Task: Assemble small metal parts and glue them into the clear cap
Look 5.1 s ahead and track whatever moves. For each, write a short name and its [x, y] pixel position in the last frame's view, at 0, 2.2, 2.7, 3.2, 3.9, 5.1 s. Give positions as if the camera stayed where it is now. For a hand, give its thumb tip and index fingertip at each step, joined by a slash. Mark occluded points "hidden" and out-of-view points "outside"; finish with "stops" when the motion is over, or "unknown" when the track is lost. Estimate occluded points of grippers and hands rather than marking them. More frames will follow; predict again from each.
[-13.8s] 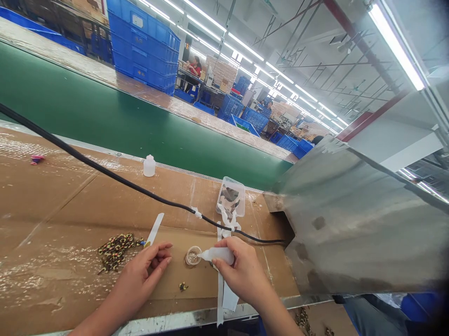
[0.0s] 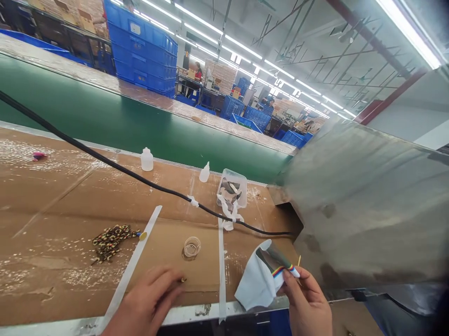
bunch of small brass metal parts: [110, 242] hidden hidden [106, 234] hidden [236, 255]
white and gray cloth with colored stripes: [263, 273] [133, 190] stops
thin wooden stick: [299, 262] hidden hidden hidden [275, 254] hidden
left hand: [181, 287]/[185, 279] [133, 245]/[132, 239] [119, 236]/[116, 247] [114, 220]/[100, 243] [246, 246]/[248, 253] [146, 239]/[145, 236]

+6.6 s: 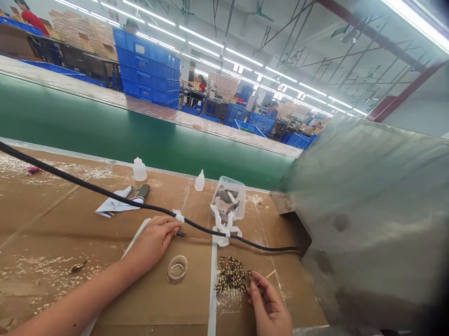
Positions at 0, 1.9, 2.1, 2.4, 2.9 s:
left hand: [177, 228]/[182, 229] [55, 280]/[60, 266] [76, 273]/[78, 270] unknown

